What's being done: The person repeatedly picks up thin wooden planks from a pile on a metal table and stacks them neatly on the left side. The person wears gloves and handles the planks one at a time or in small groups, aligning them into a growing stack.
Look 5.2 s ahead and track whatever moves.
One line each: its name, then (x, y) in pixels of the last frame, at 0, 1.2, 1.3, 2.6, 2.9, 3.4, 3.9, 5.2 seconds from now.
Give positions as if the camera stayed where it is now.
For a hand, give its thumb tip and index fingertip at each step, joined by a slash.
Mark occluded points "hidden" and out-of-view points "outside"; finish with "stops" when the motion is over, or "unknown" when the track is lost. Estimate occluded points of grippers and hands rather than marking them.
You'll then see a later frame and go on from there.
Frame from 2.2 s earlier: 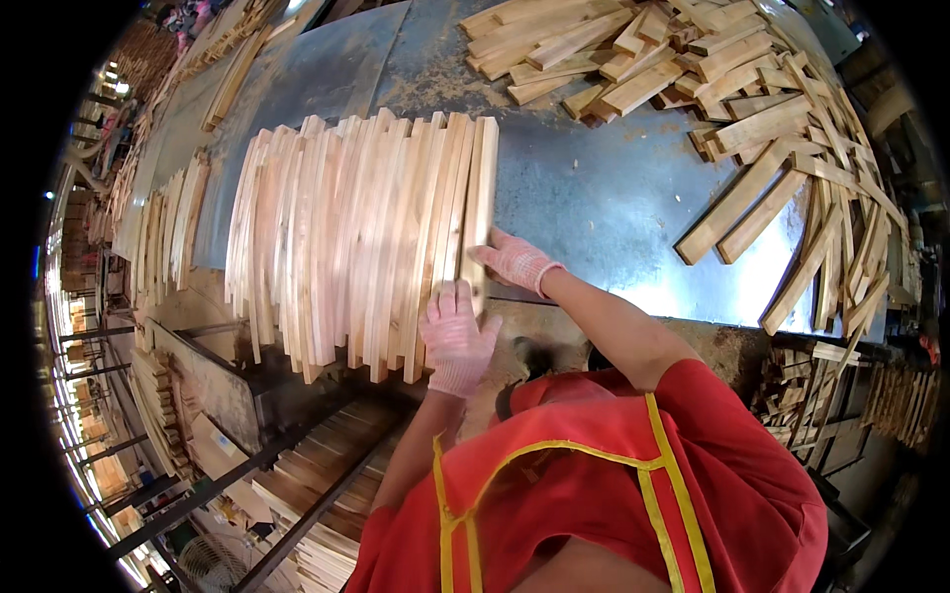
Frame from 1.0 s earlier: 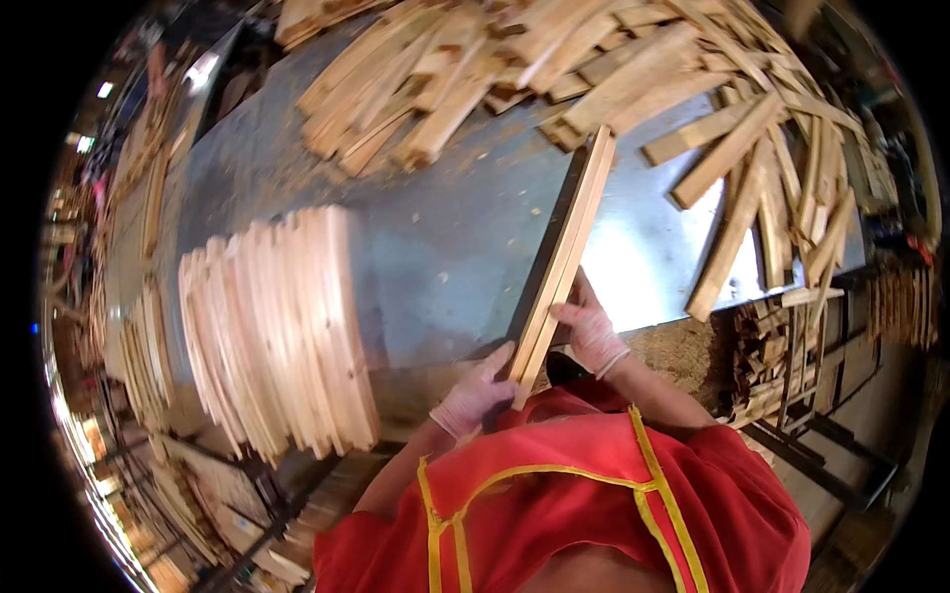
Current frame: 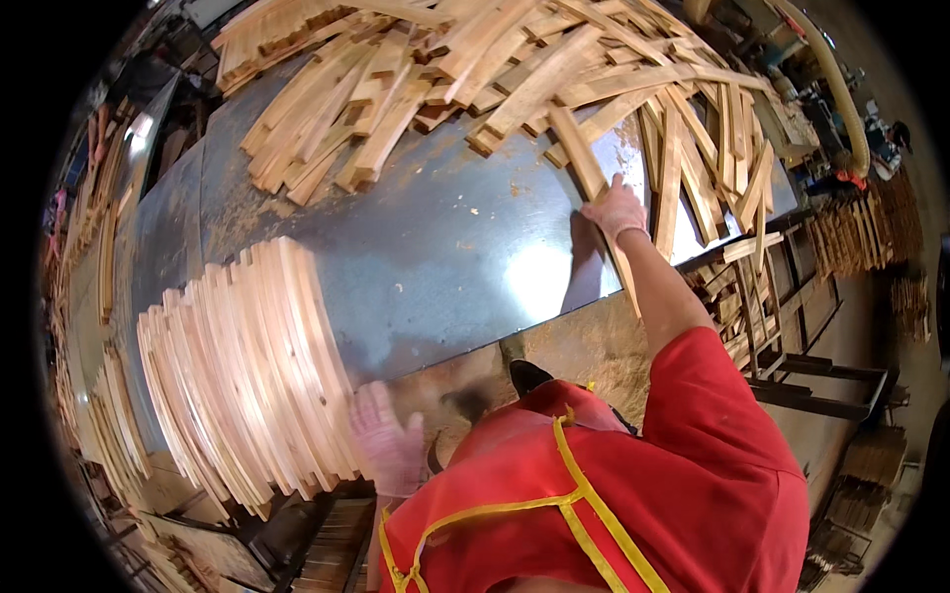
tan wooden plank: (597, 200) (344, 367) (338, 376) (353, 307) (387, 304) (339, 326) (336, 346) (336, 346)
thin wooden plank: (601, 123) (390, 310) (385, 318) (352, 341) (352, 341) hidden hidden hidden
long wooden plank: hidden hidden hidden (539, 109) (539, 109) (539, 109) (406, 252) (417, 265)
tan wooden plank: hidden hidden hidden (574, 129) (574, 129) (574, 129) (574, 129) (464, 262)
left hand: (415, 417)/(377, 382) (356, 482)/(348, 478) (356, 484)/(357, 478) (280, 448)/(274, 453) (261, 461)/(231, 460) (384, 392)/(346, 375) (260, 381)/(258, 379) (438, 364)/(437, 352)
right hand: (581, 206)/(606, 184) (408, 334)/(407, 283) (391, 337)/(391, 289) (444, 272)/(417, 247) (390, 303)/(408, 283) (305, 234)/(302, 200) (359, 375)/(352, 342) (474, 344)/(476, 323)

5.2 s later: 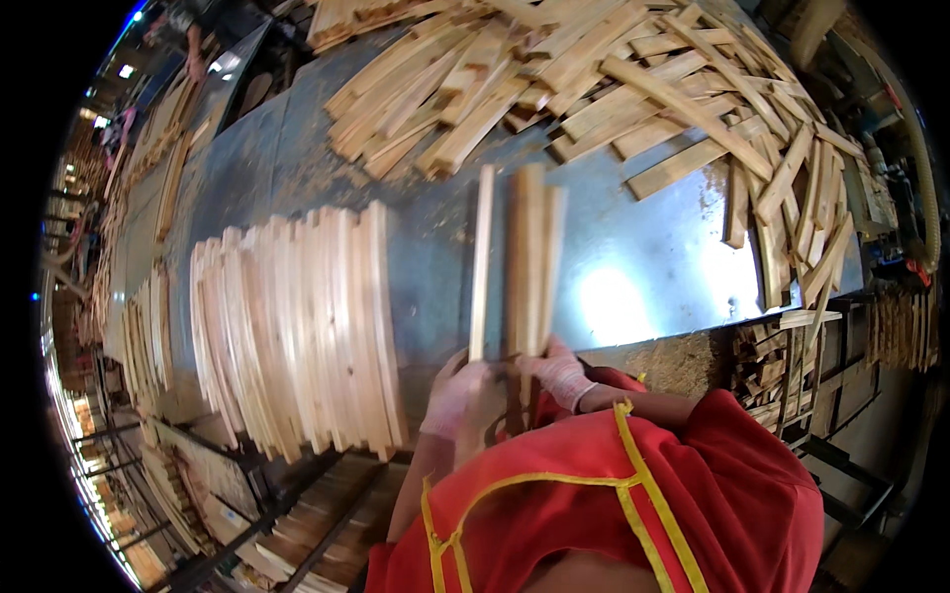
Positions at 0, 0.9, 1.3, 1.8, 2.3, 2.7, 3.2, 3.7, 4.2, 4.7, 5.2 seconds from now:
long wooden plank: (481, 267) (398, 324) hidden hidden hidden hidden hidden hidden hidden hidden hidden
tan wooden plank: (527, 274) (413, 328) hidden hidden hidden hidden hidden hidden hidden hidden hidden
yellowish wooden plank: (690, 160) (677, 165) (640, 210) (554, 258) (415, 300) (405, 298) (403, 326) hidden hidden hidden hidden
long wooden plank: (686, 116) (686, 116) (686, 116) (658, 152) (446, 296) (425, 296) (417, 323) hidden hidden hidden hidden
darker honey-colored plank: hidden hidden hidden hidden hidden hidden (328, 264) (301, 350) stops
pale wooden plank: hidden hidden hidden hidden (547, 231) (547, 231) (558, 184) (537, 245) (560, 237) (498, 262) (419, 296)
rough bark-edged plank: hidden hidden hidden hidden hidden hidden hidden hidden (592, 216) (510, 261) (552, 289)
left hand: (478, 365)/(480, 352) (505, 380)/(480, 340) (567, 319)/(545, 273) (535, 348)/(515, 321) (447, 370)/(424, 354) (442, 369)/(410, 350) (347, 318)/(341, 326) (436, 366)/(406, 333) (531, 334)/(501, 286) (530, 356)/(516, 331) (435, 366)/(404, 340)
right hand: (518, 354)/(526, 332) (678, 161)/(690, 171) (627, 235)/(620, 232) (667, 179)/(664, 148) (443, 328)/(457, 292) (398, 201)/(400, 181) (557, 225)/(523, 185) (509, 309)/(497, 303) (617, 223)/(617, 200) (560, 296)/(540, 282) (562, 318)/(548, 300)

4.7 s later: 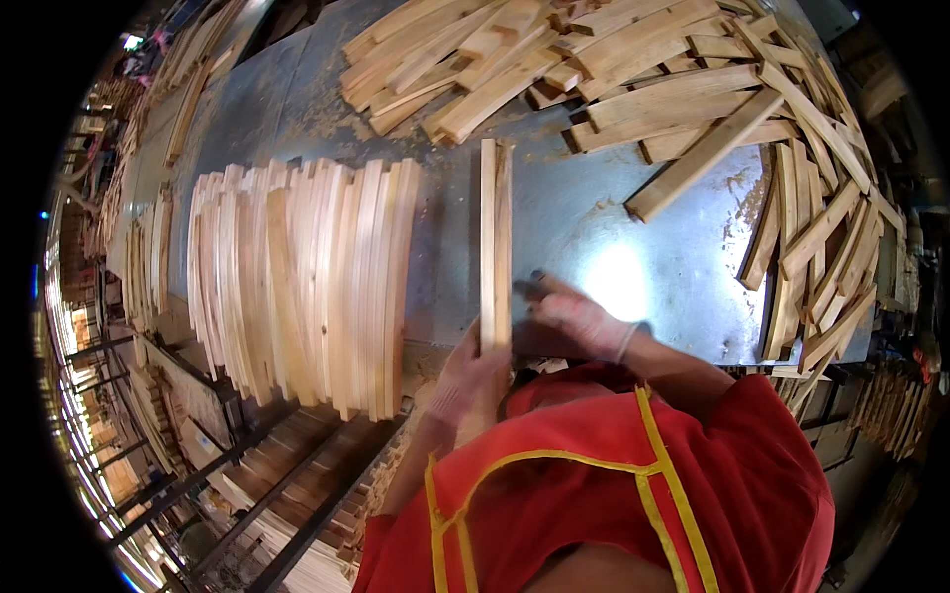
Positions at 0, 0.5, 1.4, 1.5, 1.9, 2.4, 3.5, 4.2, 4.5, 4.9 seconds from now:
pale wooden plank: (488, 249) (407, 264) hidden hidden hidden hidden hidden hidden hidden hidden
rough bark-edged plank: (503, 249) (539, 291) (773, 463) (775, 444) (800, 372) hidden hidden hidden hidden hidden
pale wooden plank: hidden hidden (714, 146) (714, 160) (747, 178) (556, 316) (392, 253) (421, 265) hidden hidden
tan wooden plank: (705, 153) (705, 153) (705, 153) (705, 153) (705, 153) (705, 153) (705, 153) (606, 187) (454, 232) (425, 272)
yellowish wooden plank: hidden hidden hidden hidden hidden hidden hidden (786, 228) (716, 258) (579, 260)
left hand: (504, 351)/(497, 319) (412, 336)/(384, 305) (656, 201)/(640, 154) (673, 211)/(657, 168) (700, 250)/(681, 221) (535, 405)/(530, 386) (407, 300)/(377, 274) (564, 280)/(538, 230) (455, 315)/(431, 275) (529, 348)/(512, 302)
right hand: (546, 299)/(533, 275) (543, 323)/(535, 297) (764, 455)/(767, 453) (761, 439)/(764, 437) (788, 382)/(787, 378) (884, 479)/(913, 415) (867, 282)/(907, 141) (782, 246)/(800, 222) (707, 276)/(726, 250) (528, 328)/(530, 299)

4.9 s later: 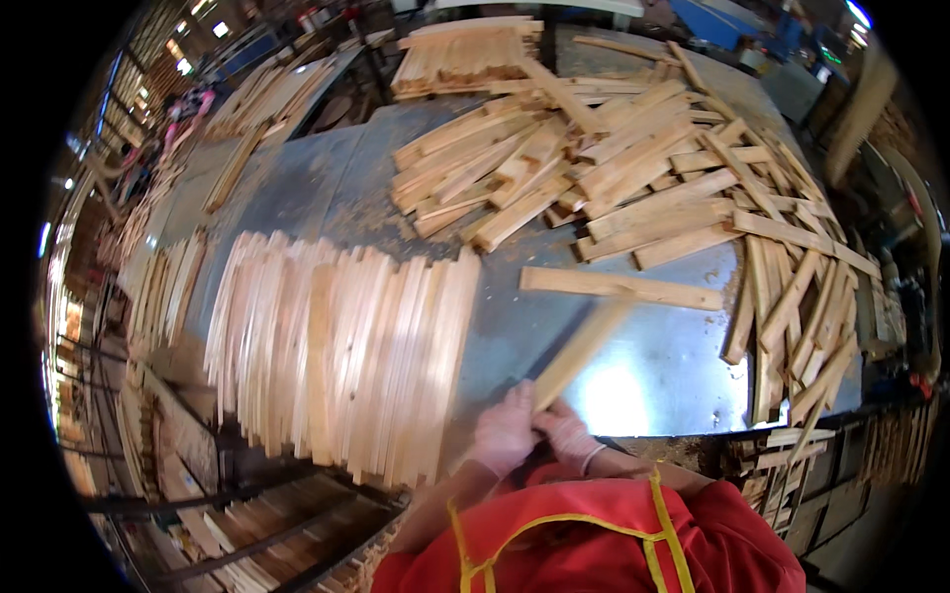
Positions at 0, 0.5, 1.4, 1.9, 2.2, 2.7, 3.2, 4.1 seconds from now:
yellowish wooden plank: (582, 353) (446, 347) hidden hidden hidden hidden hidden hidden
long wooden plank: (620, 288) (603, 295) (548, 349) (458, 361) (472, 359) hidden hidden hidden
tan wooden plank: (687, 245) (687, 245) (608, 352) (479, 359) (485, 359) hidden hidden hidden
tan wooden plank: hidden hidden hidden hidden (723, 245) (663, 303) (605, 336) (482, 381)
pale wooden plank: hidden (796, 245) (796, 245) (796, 245) (796, 245) (796, 245) (753, 258) (500, 374)
left hand: (539, 425)/(525, 387) (479, 368)/(459, 327) (517, 438)/(509, 428) (489, 444)/(459, 417) (481, 440)/(459, 414) (605, 394)/(589, 346) (579, 413)/(558, 381) (398, 475)/(408, 471)
right hand: (537, 412)/(539, 389) (678, 273)/(684, 267) (612, 358)/(613, 349) (483, 378)/(487, 373) (686, 277)/(686, 286) (671, 303)/(670, 301) (723, 277)/(714, 269) (506, 421)/(504, 389)

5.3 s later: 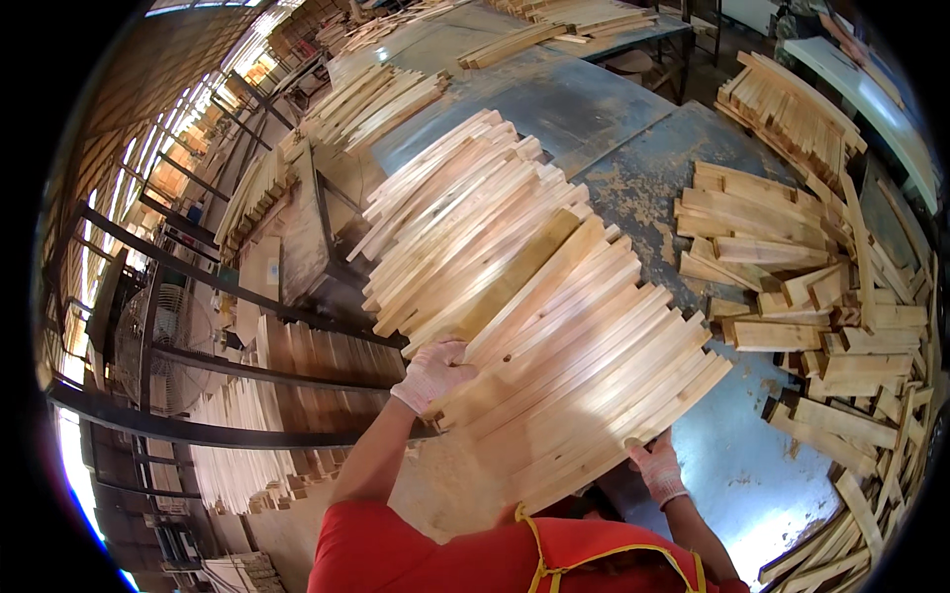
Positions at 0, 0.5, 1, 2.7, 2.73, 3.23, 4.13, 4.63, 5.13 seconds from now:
darker honey-colored plank: (508, 282) (446, 221) stops
bundle of aligned planks: (594, 371) (588, 358) (523, 314) (569, 169) (547, 196) (524, 290) stops
yellowish wooden plank: hidden hidden hidden hidden hidden hidden hidden (513, 295) (592, 376)
left hand: (472, 371)/(465, 363) (417, 303)/(411, 269) (395, 309)/(379, 303) (504, 216)/(512, 188) (514, 227)/(519, 198) (481, 253)/(502, 243) (440, 353)/(451, 361) (487, 343)/(502, 299) (480, 378)/(483, 367)
right hand: (627, 444)/(660, 421) (617, 428)/(624, 428) (538, 337)/(592, 347) (616, 292)/(678, 254) (617, 300)/(675, 263) (571, 372)/(589, 350) (573, 353)/(593, 348) (571, 361)/(595, 346) (593, 368)/(600, 365)

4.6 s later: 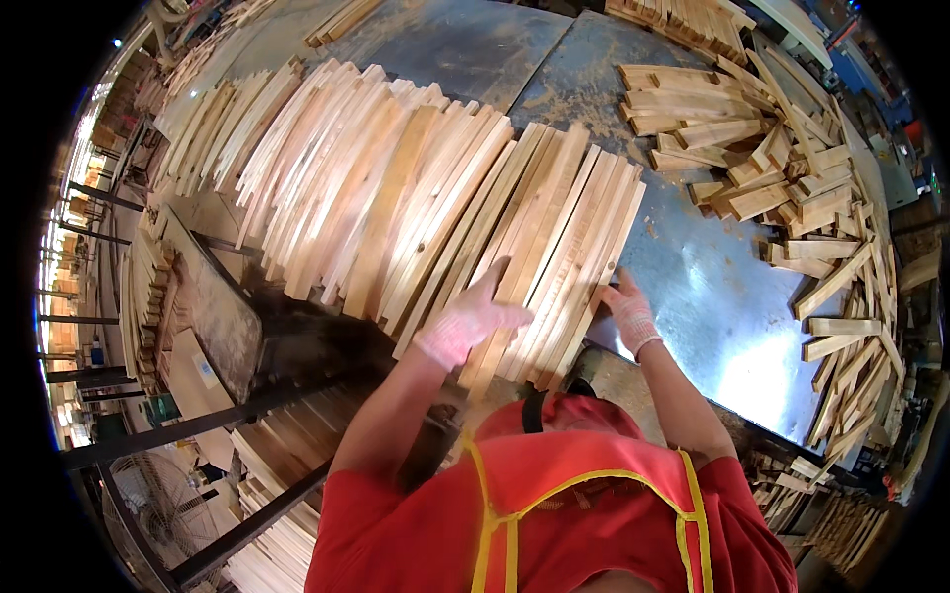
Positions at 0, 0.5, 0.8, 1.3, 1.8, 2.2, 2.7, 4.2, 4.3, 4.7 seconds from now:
yellowish wooden plank: (527, 252) (627, 294) (578, 287) (583, 276) (547, 233) hidden hidden hidden hidden hidden
thin wooden plank: hidden hidden (444, 250) (461, 228) (528, 226) hidden hidden hidden hidden hidden
thin wooden plank: hidden hidden hidden hidden (811, 309) (811, 309) (806, 311) (667, 259) (669, 259) (615, 248)
long wooden plank: hidden hidden hidden hidden hidden hidden (795, 278) (811, 294) (800, 293) (739, 305)
left hand: (538, 314)/(504, 262) (539, 355)/(528, 342) (410, 320)/(424, 322) (422, 246)/(434, 247) (526, 324)/(502, 272) (486, 302)/(468, 252) (651, 353)/(656, 302) (644, 299)/(615, 272) (643, 300)/(616, 272) (562, 298)/(553, 258)
right hand: (597, 290)/(603, 266) (628, 287)/(627, 281) (569, 276)/(582, 262) (562, 278)/(600, 272) (529, 282)/(547, 283) (646, 299)/(647, 288) (777, 305)/(770, 315) (787, 280)/(806, 275) (792, 289)/(816, 285) (742, 314)/(737, 295)

